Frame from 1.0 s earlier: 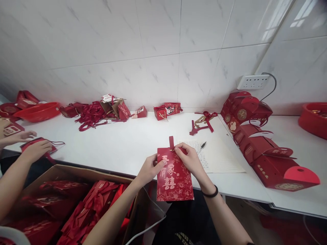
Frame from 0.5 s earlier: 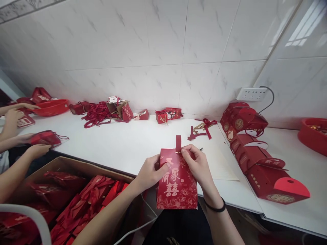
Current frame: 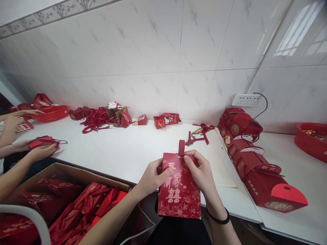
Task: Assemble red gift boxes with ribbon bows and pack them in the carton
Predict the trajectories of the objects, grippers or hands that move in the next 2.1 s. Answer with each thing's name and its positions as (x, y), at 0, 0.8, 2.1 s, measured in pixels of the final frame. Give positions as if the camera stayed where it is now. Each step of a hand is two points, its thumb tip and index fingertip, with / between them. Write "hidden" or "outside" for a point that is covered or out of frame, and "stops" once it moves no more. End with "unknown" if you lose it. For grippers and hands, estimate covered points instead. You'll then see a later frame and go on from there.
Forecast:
red floral gift box with double-happiness characters: (179, 186) (151, 161) (124, 165)
clear pen with black grip: hidden (196, 161) (170, 145)
left hand: (174, 168)/(174, 166) (137, 161)/(150, 162) (120, 171)/(132, 168)
right hand: (186, 156)/(183, 159) (196, 154)/(200, 154) (175, 145)/(175, 145)

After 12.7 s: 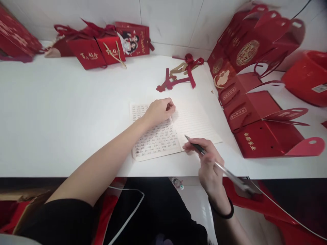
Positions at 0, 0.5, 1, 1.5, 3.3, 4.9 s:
red gift box with cartoon wedding couple: (133, 39) hidden hidden hidden hidden (128, 19)
clear pen with black grip: (217, 164) (210, 155) (206, 152) (205, 153) (205, 161) hidden
left hand: (173, 109)/(173, 112) (176, 138)/(178, 120) (176, 145)/(180, 119) (176, 148)/(181, 117) (176, 141)/(181, 120) (118, 43)/(122, 34)
right hand: (207, 152)/(190, 141) (175, 142)/(181, 148) (177, 144)/(181, 155) (178, 144)/(182, 156) (183, 151)/(190, 164) outside/(307, 38)

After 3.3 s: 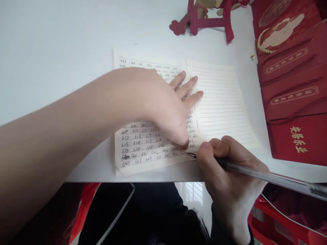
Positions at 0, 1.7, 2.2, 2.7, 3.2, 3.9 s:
left hand: (189, 126)/(198, 94) outside outside unknown

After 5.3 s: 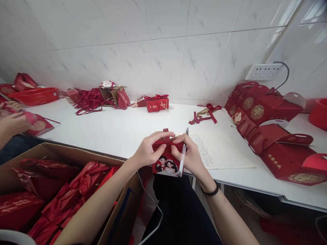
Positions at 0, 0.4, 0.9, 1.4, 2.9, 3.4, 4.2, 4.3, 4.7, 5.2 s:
red gift box with cartoon wedding couple: (168, 159) (167, 159) (167, 159) (167, 158) (168, 170) (115, 196) (126, 239) (128, 237) outside (125, 243)
clear pen with black grip: (183, 152) (183, 152) (183, 153) (183, 152) (192, 148) (173, 165) (143, 187) (144, 187) (141, 201) (143, 194)
left hand: (164, 145)/(174, 135) (163, 146)/(174, 135) (164, 146)/(174, 134) (165, 144)/(175, 134) (165, 162)/(163, 147) (99, 187)/(101, 178) (113, 216)/(112, 204) (114, 214)/(113, 203) (108, 201)/(91, 196) (110, 189)/(124, 183)
right hand: (173, 146)/(175, 145) (173, 146)/(175, 146) (173, 145)/(174, 145) (173, 146)/(175, 145) (169, 145)/(179, 143) (165, 162)/(168, 156) (125, 179)/(123, 178) (126, 180)/(126, 178) (125, 192)/(127, 191) (125, 187)/(128, 185)

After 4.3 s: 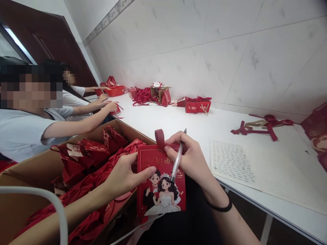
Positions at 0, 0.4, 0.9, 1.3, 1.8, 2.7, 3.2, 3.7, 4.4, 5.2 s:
red gift box with cartoon wedding couple: (161, 182) (161, 184) (160, 182) (162, 182) (166, 185) (172, 177) (155, 171) (116, 162) (118, 166) (136, 160)
clear pen with black grip: (178, 157) (174, 164) (176, 162) (178, 161) (180, 162) (192, 158) (198, 154) (192, 163) (192, 162) (155, 218)
left hand: (155, 166)/(153, 162) (154, 156)/(146, 148) (156, 148)/(165, 149) (157, 151)/(168, 142) (158, 151)/(171, 139) (162, 161)/(159, 130) (135, 178)/(145, 162) (89, 164)/(109, 163) (79, 170)/(114, 164) (110, 159)/(135, 159)
right hand: (167, 147)/(167, 146) (165, 155)/(166, 154) (165, 152)/(166, 152) (167, 152)/(168, 151) (170, 153)/(171, 151) (181, 149)/(186, 149) (188, 144)/(190, 144) (187, 161)/(187, 153) (187, 160)/(187, 153) (149, 198)/(152, 190)

